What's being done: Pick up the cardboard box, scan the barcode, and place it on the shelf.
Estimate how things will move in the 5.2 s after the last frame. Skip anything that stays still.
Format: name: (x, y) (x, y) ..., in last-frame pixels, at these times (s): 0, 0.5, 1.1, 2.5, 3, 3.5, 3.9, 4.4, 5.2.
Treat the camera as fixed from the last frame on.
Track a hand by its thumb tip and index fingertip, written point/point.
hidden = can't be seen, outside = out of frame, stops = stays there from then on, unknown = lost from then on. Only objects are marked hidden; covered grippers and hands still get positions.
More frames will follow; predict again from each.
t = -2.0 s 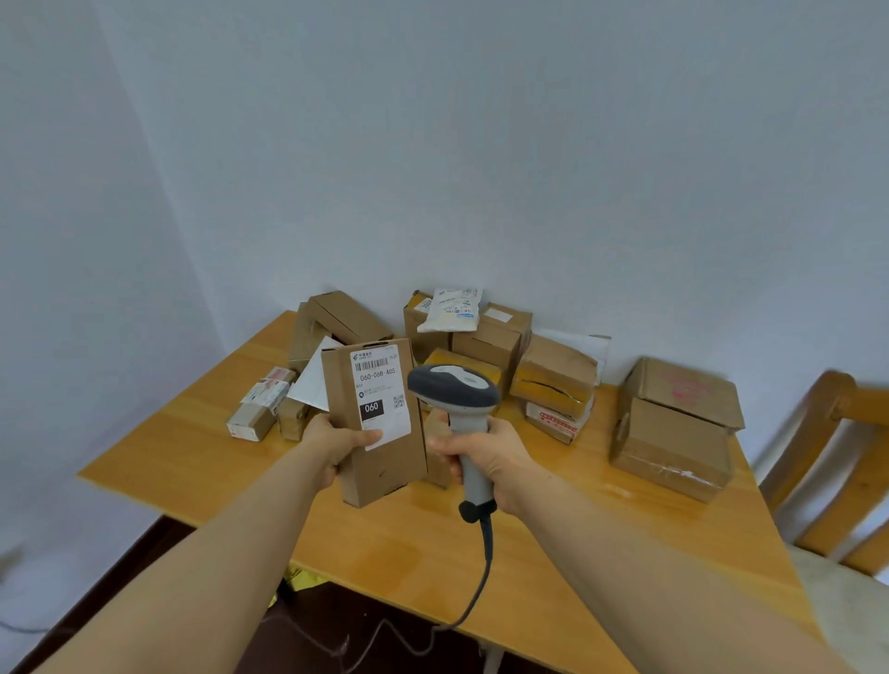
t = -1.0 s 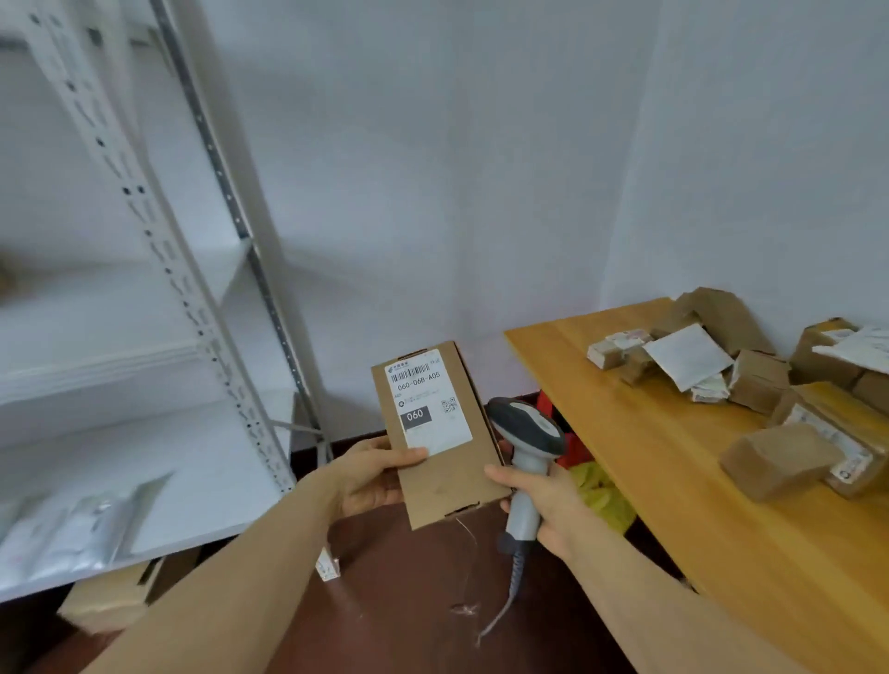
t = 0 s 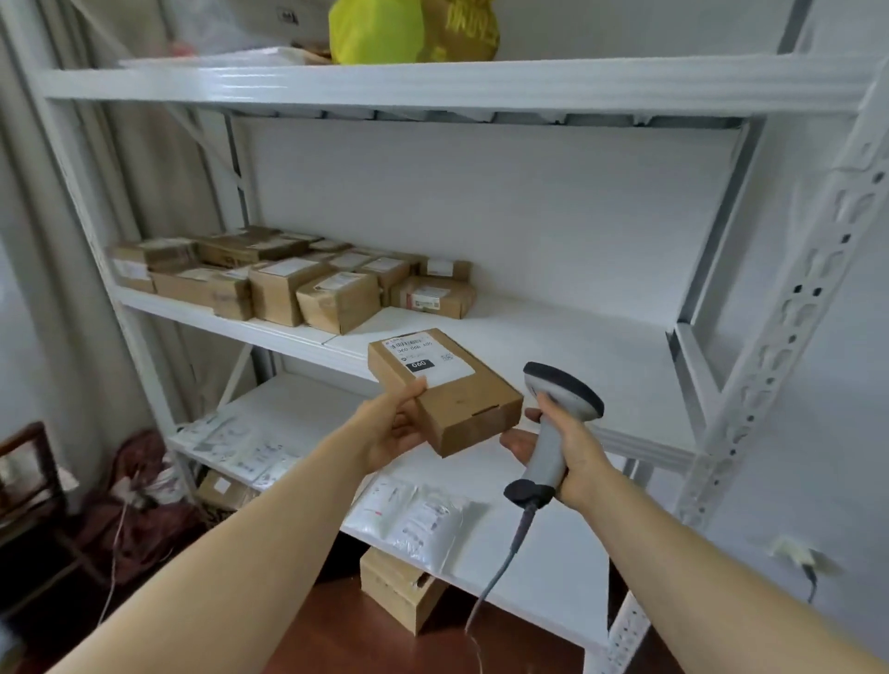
gray handheld barcode scanner: (556, 424) (507, 307) (480, 283) (494, 291) (490, 294) (494, 294) (492, 306) (532, 372) hidden
flat cardboard box with 060 label: (444, 389) (440, 295) (427, 278) (433, 275) (436, 274) (438, 272) (438, 274) (438, 274) hidden
left hand: (431, 383)/(427, 398) (440, 286)/(434, 306) (440, 278)/(430, 287) (445, 300)/(445, 270) (428, 296)/(449, 266) (434, 295)/(450, 259) (453, 316)/(449, 276) (501, 365)/(507, 323) outside
right hand: (532, 391)/(520, 415) (487, 292)/(489, 306) (462, 270)/(464, 285) (478, 278)/(481, 290) (474, 283)/(476, 294) (479, 282)/(480, 294) (475, 293)/(476, 306) (512, 355)/(513, 366) unknown

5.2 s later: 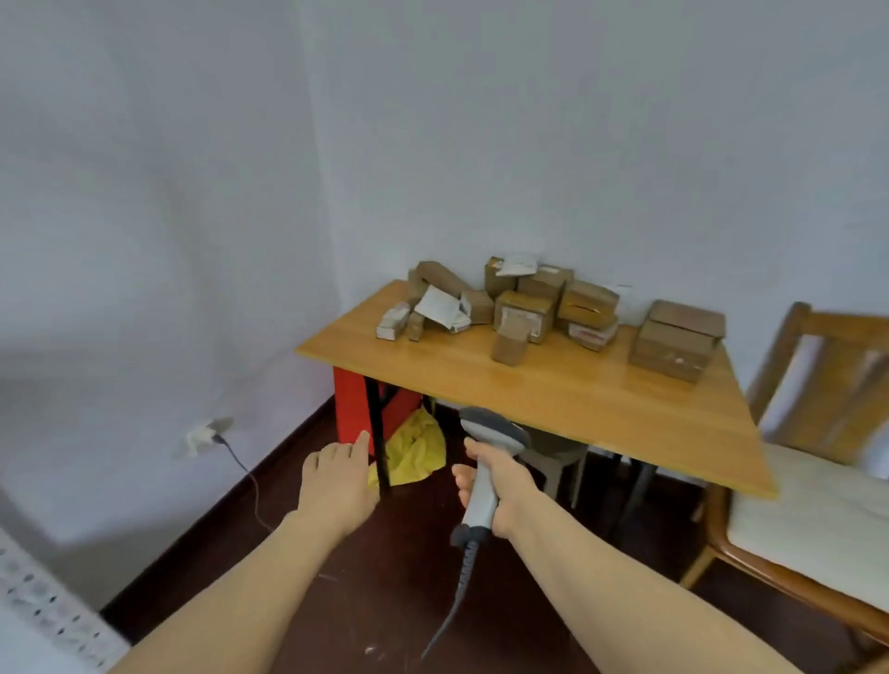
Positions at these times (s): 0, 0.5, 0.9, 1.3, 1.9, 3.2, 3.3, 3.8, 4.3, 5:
gray handheld barcode scanner: (490, 463) (588, 405) (605, 364) (661, 334) (714, 342) (692, 385) (694, 388) (691, 376) (671, 375) (617, 279)
brown cardboard box with large white label: (672, 352) (672, 352) (672, 352) (672, 352) (662, 354) (632, 384) (633, 386) (631, 387) (622, 386) (561, 287)
left hand: (380, 477)/(361, 419) (496, 395)/(480, 361) (525, 351)/(512, 327) (591, 336)/(582, 322) (646, 331)/(634, 327) (607, 372)/(611, 348) (606, 374)/(609, 354) (624, 362)/(609, 347) (621, 348)/(615, 371) (571, 284)/(547, 270)
right hand: (458, 448)/(457, 462) (566, 391)/(562, 400) (586, 355)/(583, 363) (643, 329)/(644, 333) (697, 338)/(701, 339) (670, 384)/(676, 378) (672, 387)/(677, 382) (669, 369)/(672, 370) (648, 368)/(651, 371) (597, 276)/(601, 282)

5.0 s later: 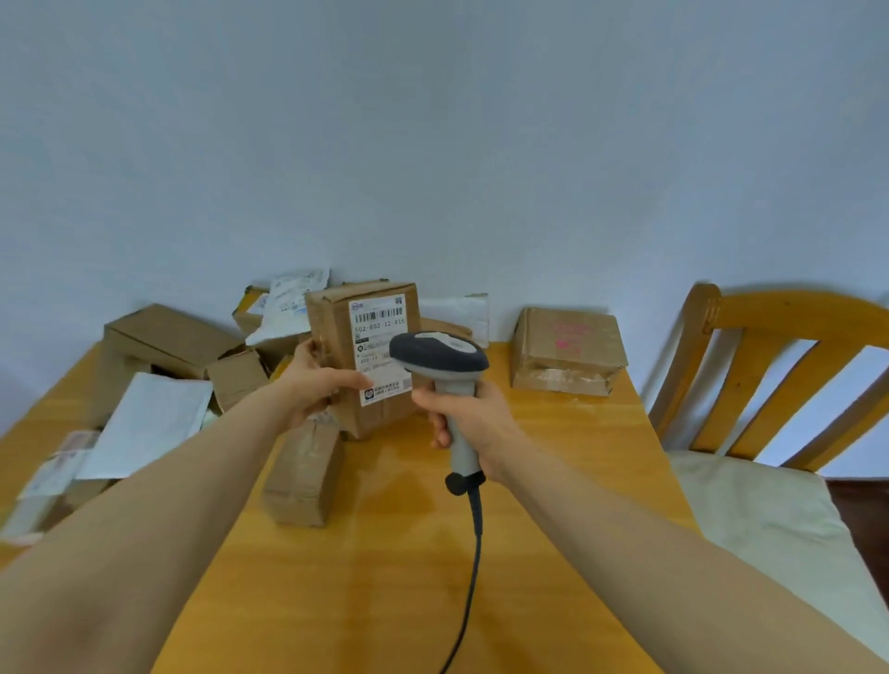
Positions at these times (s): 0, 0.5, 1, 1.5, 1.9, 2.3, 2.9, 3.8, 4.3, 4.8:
gray handheld barcode scanner: (453, 389) (414, 378) (381, 395) (378, 449) outside hidden hidden hidden hidden hidden
brown cardboard box with large white label: (367, 357) (308, 362) (280, 379) (211, 496) outside hidden hidden hidden hidden hidden
left hand: (371, 387)/(324, 345) (321, 389)/(273, 353) (297, 407)/(250, 369) (223, 495)/(203, 478) outside unknown
right hand: (411, 395)/(421, 401) (369, 393)/(382, 395) (336, 413)/(349, 416) (328, 463)/(339, 448) outside unknown

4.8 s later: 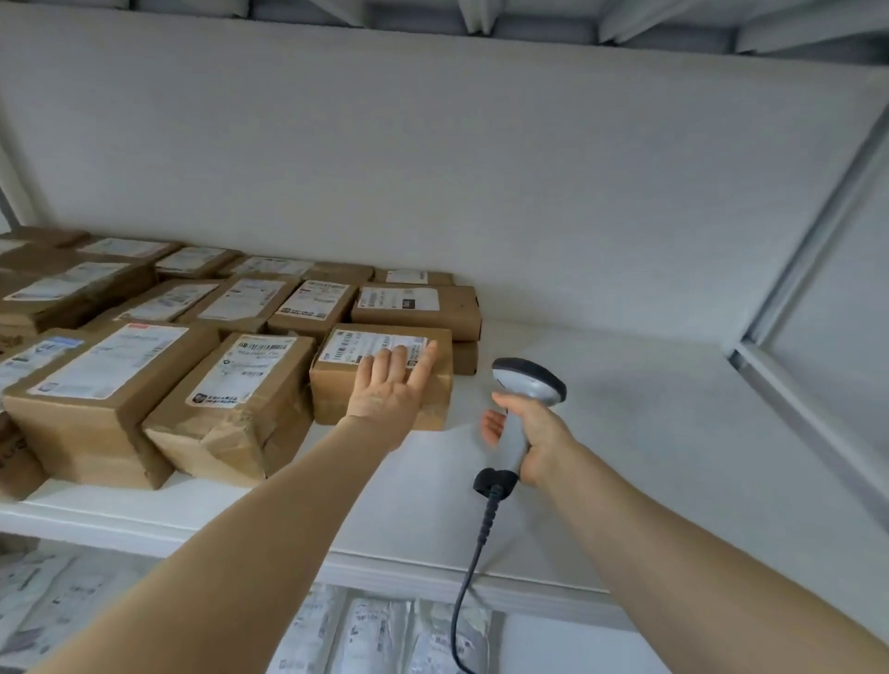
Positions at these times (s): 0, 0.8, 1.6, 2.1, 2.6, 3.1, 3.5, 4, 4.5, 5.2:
gray handheld barcode scanner: (521, 413) (886, 672) hidden hidden hidden hidden hidden hidden hidden hidden
brown cardboard box with large white label: (382, 375) (434, 429) hidden hidden hidden hidden hidden hidden hidden hidden
left hand: (395, 417)/(426, 336) (706, 581)/(710, 477) unknown
right hand: (485, 402)/(490, 409) (817, 639)/(804, 630) unknown

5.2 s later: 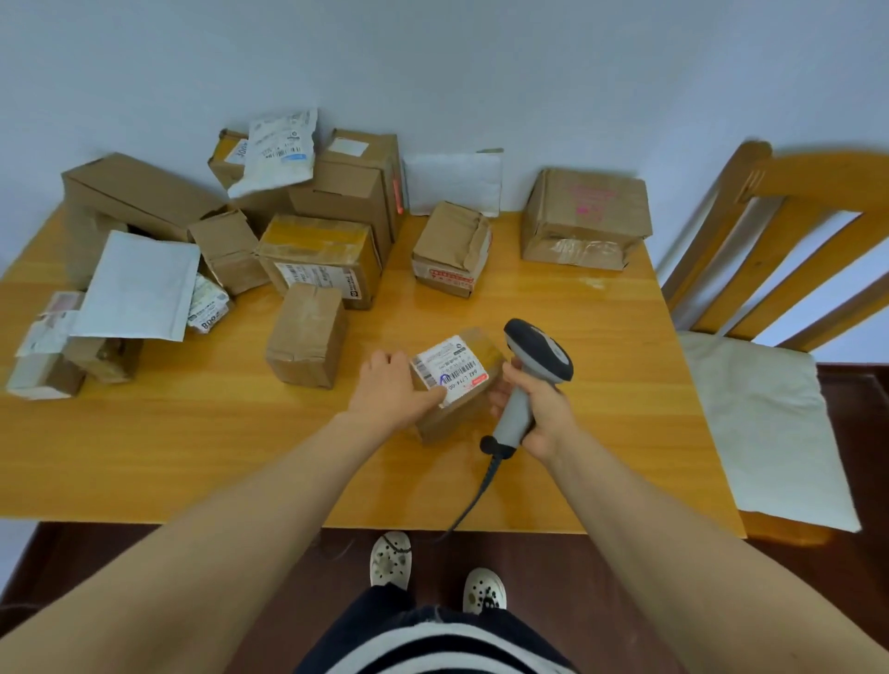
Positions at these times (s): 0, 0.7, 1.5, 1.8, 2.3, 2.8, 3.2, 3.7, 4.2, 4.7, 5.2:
gray handheld barcode scanner: (529, 379) (518, 402) (509, 352) (497, 317) (455, 314) (455, 318) (463, 314) (350, 445) outside hidden hidden
cardboard box with yellow tape: (454, 381) (426, 404) (429, 367) (412, 334) (325, 274) (307, 274) (326, 283) (244, 528) hidden hidden hidden
left hand: (445, 386)/(403, 347) (454, 377)/(416, 319) (413, 364)/(380, 321) (398, 329)/(338, 283) (333, 269)/(247, 255) (310, 270)/(215, 251) (305, 283)/(268, 287) (197, 543)/(194, 532) outside unknown
right hand: (494, 369)/(499, 371) (493, 377)/(487, 409) (475, 337)/(480, 351) (460, 303)/(462, 311) (413, 336)/(428, 334) (410, 337)/(434, 339) (415, 320)/(422, 315) (306, 483)/(314, 455) outside unknown

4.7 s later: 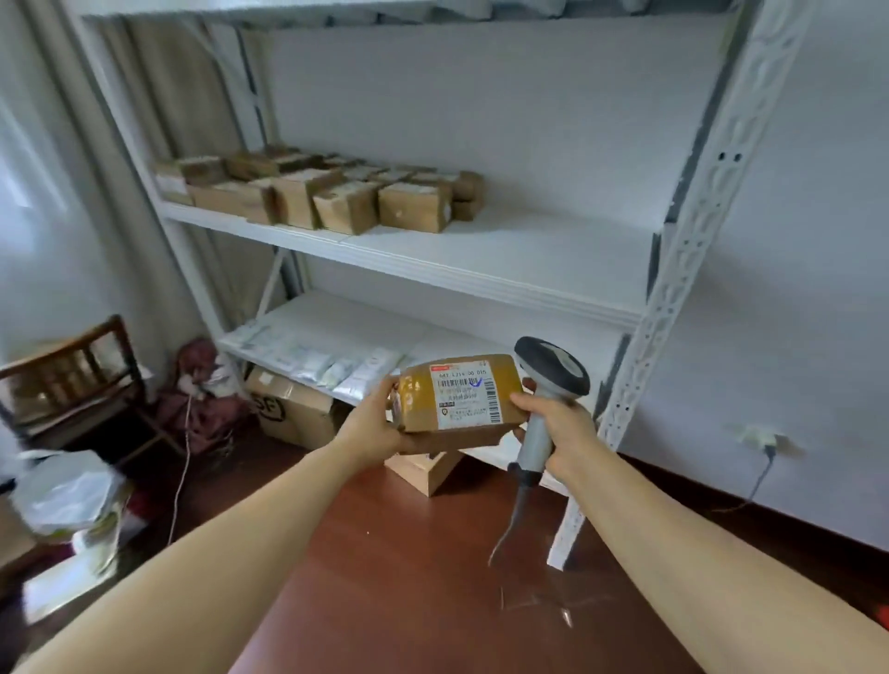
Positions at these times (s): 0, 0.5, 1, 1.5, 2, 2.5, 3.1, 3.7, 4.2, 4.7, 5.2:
gray handheld barcode scanner: (546, 399) (439, 255) (416, 230) (422, 236) (562, 331) outside outside hidden hidden hidden hidden
cardboard box with yellow tape: (457, 400) (363, 237) (356, 197) (352, 189) (370, 200) hidden hidden hidden hidden hidden hidden
left hand: (435, 451)/(410, 387) (367, 269)/(333, 263) (370, 234)/(343, 228) (375, 231)/(329, 210) (512, 314)/(500, 268) (841, 562)/(854, 478) outside outside outside outside outside
right hand: (508, 399)/(520, 389) (413, 254)/(421, 248) (395, 229)/(404, 225) (403, 235)/(412, 232) (535, 323)/(545, 322) outside outside outside unknown

